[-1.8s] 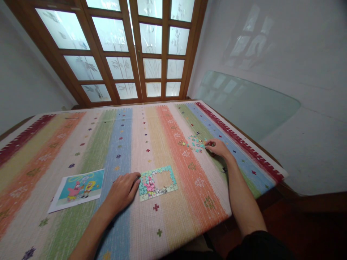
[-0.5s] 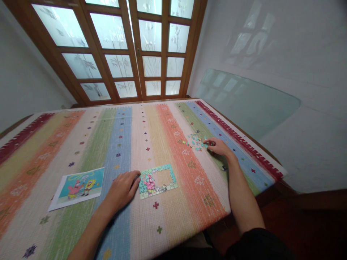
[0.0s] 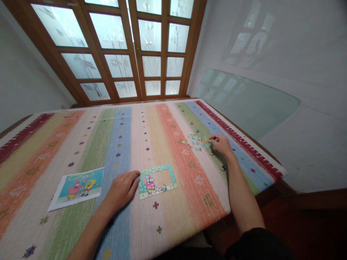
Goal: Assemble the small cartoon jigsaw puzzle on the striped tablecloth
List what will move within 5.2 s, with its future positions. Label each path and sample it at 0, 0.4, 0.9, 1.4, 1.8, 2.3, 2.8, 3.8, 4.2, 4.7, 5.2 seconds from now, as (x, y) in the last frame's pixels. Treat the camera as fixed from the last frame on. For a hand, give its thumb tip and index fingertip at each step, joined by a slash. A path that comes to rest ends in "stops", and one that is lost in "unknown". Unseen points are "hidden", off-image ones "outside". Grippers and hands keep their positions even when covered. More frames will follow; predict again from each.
small turquoise jigsaw piece: hidden hidden hidden (202, 145) (201, 142) (173, 150) (153, 171) (154, 171) hidden hidden hidden
right hand: (212, 142)/(209, 141) (209, 143)/(206, 142) (204, 146)/(202, 145) (203, 146)/(203, 145) (201, 143)/(201, 143) (174, 150)/(176, 150) (154, 172)/(155, 170) (156, 168)/(155, 170) (169, 164)/(169, 166) (172, 162)/(173, 164) (171, 165)/(170, 164)

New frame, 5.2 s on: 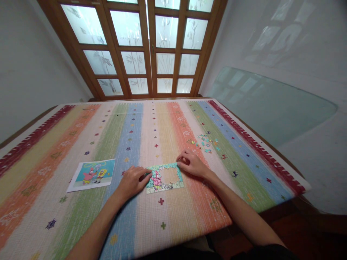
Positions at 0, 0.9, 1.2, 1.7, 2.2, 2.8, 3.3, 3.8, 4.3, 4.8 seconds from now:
left hand: (151, 175)/(151, 175) (154, 189)/(154, 166) (153, 191)/(154, 166) (149, 189)/(151, 164) (149, 188)/(151, 164) (150, 188)/(151, 164) (150, 189)/(151, 164) (150, 189)/(151, 165) (152, 188)/(154, 166) (154, 188)/(154, 166)
right hand: (178, 163)/(178, 163) (182, 187)/(172, 164) (181, 186)/(172, 165) (178, 187)/(170, 165) (179, 190)/(169, 164) stops

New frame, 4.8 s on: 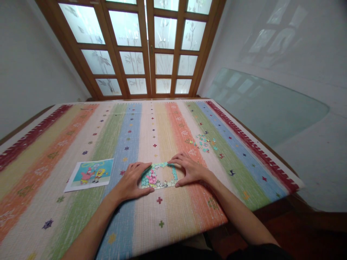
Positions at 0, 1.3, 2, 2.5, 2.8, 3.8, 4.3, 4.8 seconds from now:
small colourful jigsaw piece: hidden hidden (207, 145) (206, 145) (206, 144) (168, 164) (153, 177) (157, 177)
left hand: (152, 188)/(152, 165) (137, 168)/(140, 163) (139, 169)/(141, 163) (138, 168)/(141, 166) (137, 166)/(138, 169) (138, 168)/(140, 167) (140, 168)/(140, 167) (142, 170)/(139, 167)
right hand: (176, 189)/(167, 165) (210, 145)/(208, 144) (208, 146)/(207, 147) (207, 146)/(206, 146) (207, 146)/(207, 146) (169, 163)/(167, 166) (156, 178)/(153, 179) (158, 177)/(158, 178)

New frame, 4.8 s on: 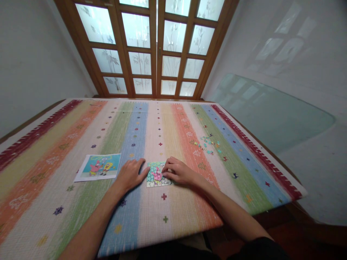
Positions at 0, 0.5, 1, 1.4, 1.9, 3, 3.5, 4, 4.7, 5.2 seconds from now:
left hand: (148, 167)/(144, 164) (152, 173)/(145, 163) (152, 173)/(145, 163) (152, 173)/(145, 163) (152, 173)/(145, 163) (146, 166)/(145, 165) stops
right hand: (163, 175)/(162, 175) (162, 177)/(162, 177) (162, 177)/(162, 177) (161, 178)/(164, 176) (169, 164)/(171, 167) (182, 156)/(178, 157) (185, 154)/(181, 155) (184, 155)/(180, 156) (213, 149)/(210, 147) (212, 154)/(212, 154)

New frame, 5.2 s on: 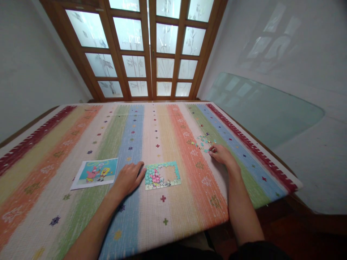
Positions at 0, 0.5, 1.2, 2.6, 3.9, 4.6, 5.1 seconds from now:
small colourful jigsaw piece: (209, 151) (199, 148) (161, 172) (159, 174) hidden hidden hidden
right hand: (210, 153)/(209, 152) (199, 149)/(201, 149) (162, 176)/(160, 174) (159, 177)/(162, 178) (174, 162)/(172, 160) (176, 161)/(176, 161) (188, 146)/(188, 147)

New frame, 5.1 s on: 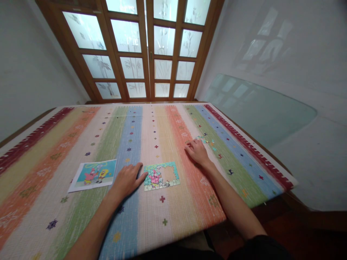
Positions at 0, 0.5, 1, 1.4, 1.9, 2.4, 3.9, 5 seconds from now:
small turquoise jigsaw piece: hidden hidden (196, 143) (197, 143) (174, 156) (158, 169) stops
right hand: (186, 146)/(186, 147) (195, 143)/(195, 137) (198, 144)/(195, 145) (198, 144)/(195, 142) (177, 154)/(174, 154) (160, 170)/(157, 170) (161, 170)/(159, 170) (161, 172)/(157, 173)

